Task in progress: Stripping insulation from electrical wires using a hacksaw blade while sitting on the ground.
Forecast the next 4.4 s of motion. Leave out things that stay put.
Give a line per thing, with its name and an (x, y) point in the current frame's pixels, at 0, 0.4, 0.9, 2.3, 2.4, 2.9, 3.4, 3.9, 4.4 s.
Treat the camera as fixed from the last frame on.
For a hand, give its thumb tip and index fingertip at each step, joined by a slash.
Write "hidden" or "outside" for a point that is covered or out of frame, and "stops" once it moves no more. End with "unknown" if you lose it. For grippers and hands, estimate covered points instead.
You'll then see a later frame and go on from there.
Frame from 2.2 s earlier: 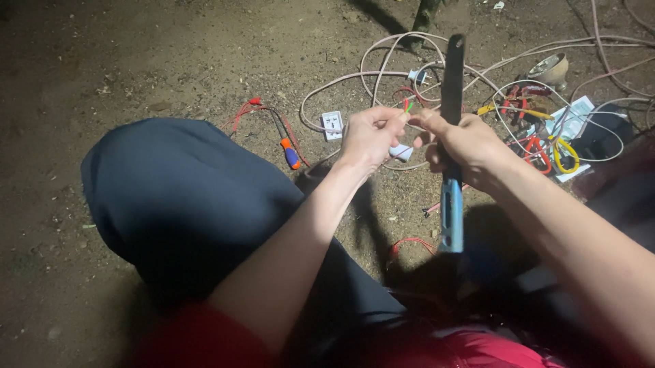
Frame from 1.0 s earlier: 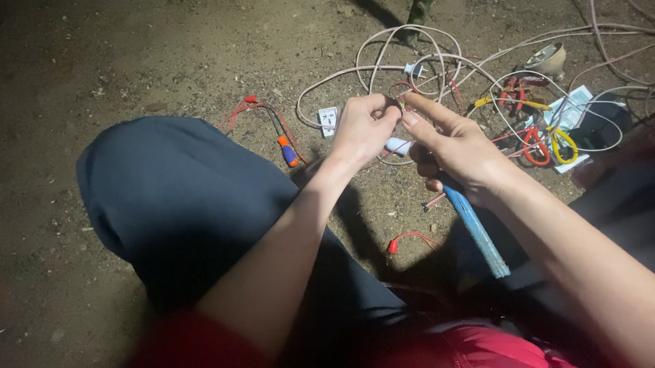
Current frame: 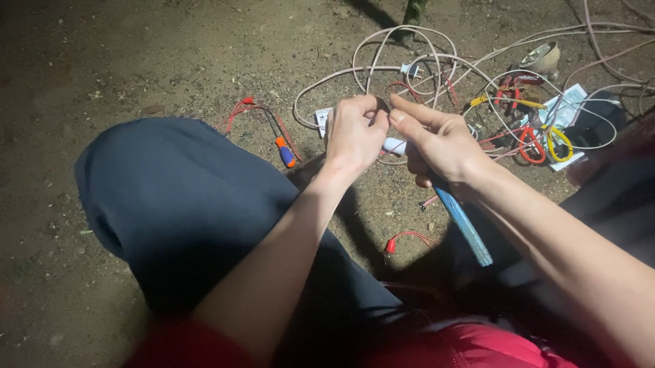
blue-handled hacksaw blade: (432, 178) (421, 170) (418, 170) (428, 169) (428, 170) (433, 173) (435, 177) (429, 181) (458, 172)
left hand: (379, 117)/(391, 116) (379, 123)/(386, 124) (382, 123)/(390, 125) (387, 104)/(392, 120) (387, 97)/(391, 116) (397, 89)/(400, 109) (401, 101)/(399, 122) (398, 113)/(392, 133) (401, 109)/(395, 118)
right hand: (395, 115)/(395, 97) (392, 121)/(396, 106) (383, 119)/(398, 98) (395, 110)/(400, 99) (394, 111)/(400, 98) (402, 109)/(403, 96) (402, 114)/(400, 103) (399, 128)/(402, 114) (433, 113)/(446, 102)

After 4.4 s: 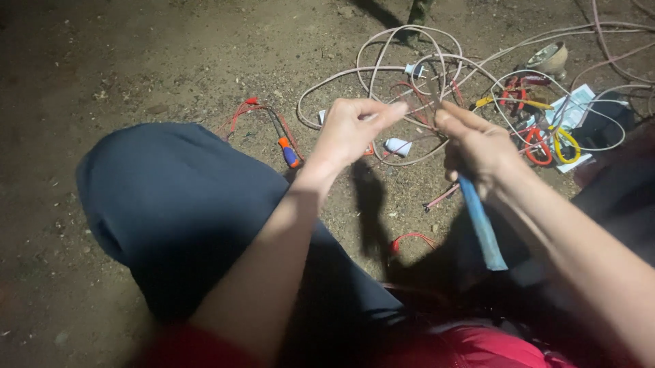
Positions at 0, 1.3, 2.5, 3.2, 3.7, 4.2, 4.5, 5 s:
blue-handled hacksaw blade: (461, 172) (432, 181) (433, 182) (425, 180) (428, 182) (425, 178) (425, 178) (420, 180)
left hand: (404, 109)/(398, 118) (387, 119)/(399, 121) (383, 119)/(391, 127) (383, 124)/(393, 132) (382, 122)/(393, 129) (382, 121)/(392, 128) (383, 123)/(392, 129) (381, 126)/(391, 134)
right hand: (436, 113)/(449, 102) (396, 123)/(401, 107) (394, 125)/(400, 106) (394, 130)/(398, 114) (391, 126)/(394, 111) (393, 126)/(394, 111) (393, 128)/(396, 113) (391, 131)/(398, 115)

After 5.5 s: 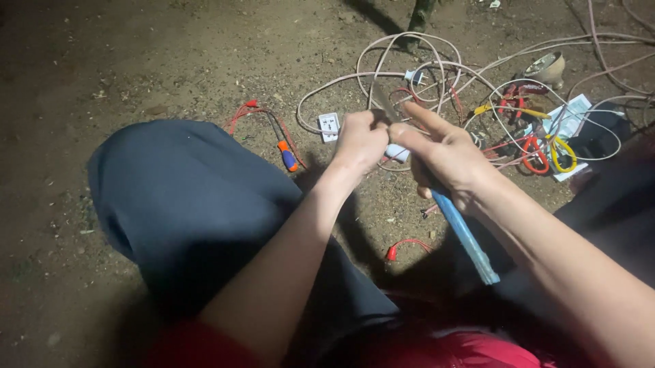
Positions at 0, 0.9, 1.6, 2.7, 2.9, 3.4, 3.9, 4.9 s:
blue-handled hacksaw blade: (430, 181) (428, 182) (428, 181) (435, 181) (433, 181) (451, 178) (439, 179) (438, 181)
left hand: (382, 128)/(393, 127) (393, 119)/(406, 126) (395, 119)/(409, 132) (407, 103)/(402, 141) (407, 103)/(400, 142) (401, 116)/(409, 122) (397, 121)/(409, 127) (393, 127)/(406, 122)
right hand: (387, 131)/(409, 106) (397, 131)/(413, 106) (396, 129)/(413, 107) (406, 128)/(411, 107) (408, 126)/(412, 103) (415, 107)/(425, 105) (401, 127)/(420, 105) (400, 128)/(420, 103)

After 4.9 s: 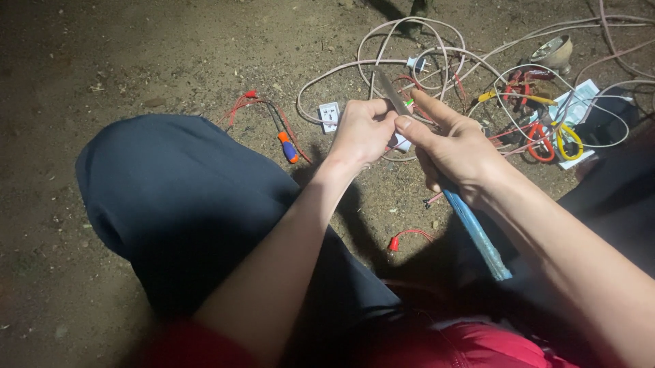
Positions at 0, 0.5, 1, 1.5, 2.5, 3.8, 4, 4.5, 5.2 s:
blue-handled hacksaw blade: (438, 174) (436, 175) (436, 174) (437, 173) (437, 176) (456, 159) (441, 176) (434, 175) (435, 173)
left hand: (391, 119)/(405, 114) (391, 124)/(403, 122) (393, 126)/(405, 129) (392, 124)/(406, 129) (389, 122)/(403, 120) (401, 115)/(410, 106) (389, 115)/(401, 106) (390, 116)/(404, 119) (394, 123)/(411, 124)
right hand: (399, 120)/(418, 94) (398, 122)/(415, 98) (399, 124)/(416, 105) (398, 121)/(412, 99) (400, 122)/(411, 106) (446, 84)/(422, 114) (402, 122)/(415, 92) (402, 119)/(412, 98) (406, 119)/(414, 107)

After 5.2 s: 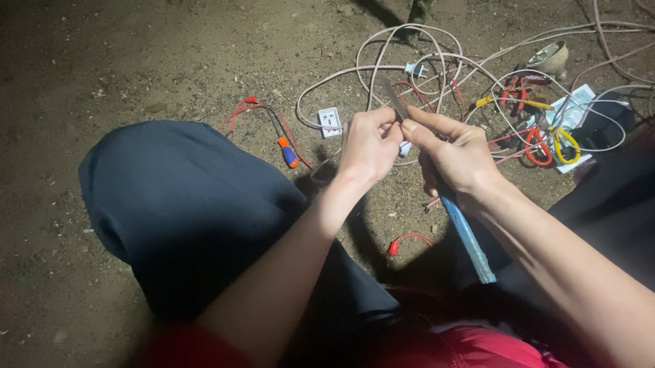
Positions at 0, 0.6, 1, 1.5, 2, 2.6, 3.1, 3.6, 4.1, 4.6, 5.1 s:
blue-handled hacksaw blade: (435, 178) (453, 166) (451, 171) (432, 176) (434, 175) (440, 178) (459, 174) (482, 169) (471, 164) (465, 166) (454, 157)
short pale electrical cable with colored cores: (387, 131) (390, 127) (389, 127) (384, 127) (388, 130) (390, 132) (391, 131) (389, 124) (399, 123) (397, 119) (400, 126)
left hand: (394, 128)/(410, 129) (404, 123)/(414, 119) (404, 122)/(412, 127) (391, 122)/(405, 130) (394, 125)/(410, 127) (400, 128)/(411, 128) (400, 131)/(411, 126) (398, 124)/(408, 115) (406, 129)/(418, 112) (408, 120)/(411, 107) (412, 114)/(412, 118)
right hand: (406, 125)/(414, 112) (431, 104)/(422, 124) (418, 104)/(411, 110) (405, 122)/(415, 105) (408, 120)/(416, 112) (410, 118)/(411, 118) (439, 104)/(425, 132) (473, 102)/(473, 143) (444, 121)/(436, 126) (447, 97)/(420, 119) (424, 114)/(419, 121)

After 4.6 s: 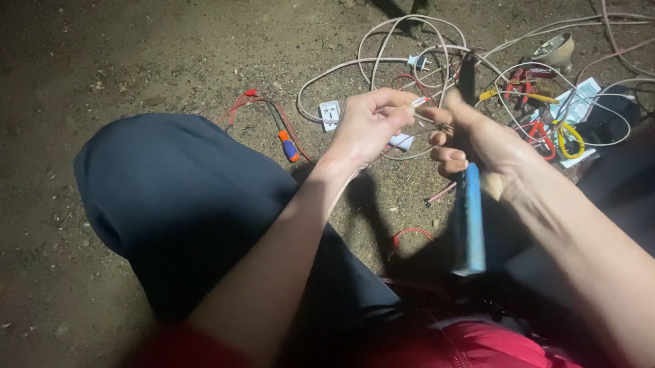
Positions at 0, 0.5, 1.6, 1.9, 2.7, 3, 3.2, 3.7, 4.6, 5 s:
blue-handled hacksaw blade: (469, 159) (458, 151) (469, 163) (468, 167) (465, 165) (446, 181) (441, 176) (437, 176) (440, 174) (443, 174)
short pale electrical cable with colored cores: (399, 111) (403, 119) (391, 123) (389, 122) (391, 121) (386, 121) (385, 126) (384, 144) (389, 135) (393, 135)
left hand: (411, 113)/(414, 99) (415, 107)/(414, 111) (401, 104)/(410, 111) (397, 103)/(403, 113) (401, 101)/(407, 104) (393, 101)/(401, 102) (390, 98)/(399, 106) (397, 98)/(397, 106) (406, 103)/(404, 110) (406, 111)/(407, 112)
right hand: (451, 89)/(423, 111) (428, 106)/(422, 114) (455, 85)/(428, 105) (450, 96)/(417, 108) (448, 96)/(423, 109) (413, 115)/(409, 86) (406, 125)/(411, 85) (401, 122)/(414, 95) (405, 114)/(419, 99) (412, 115)/(420, 105)

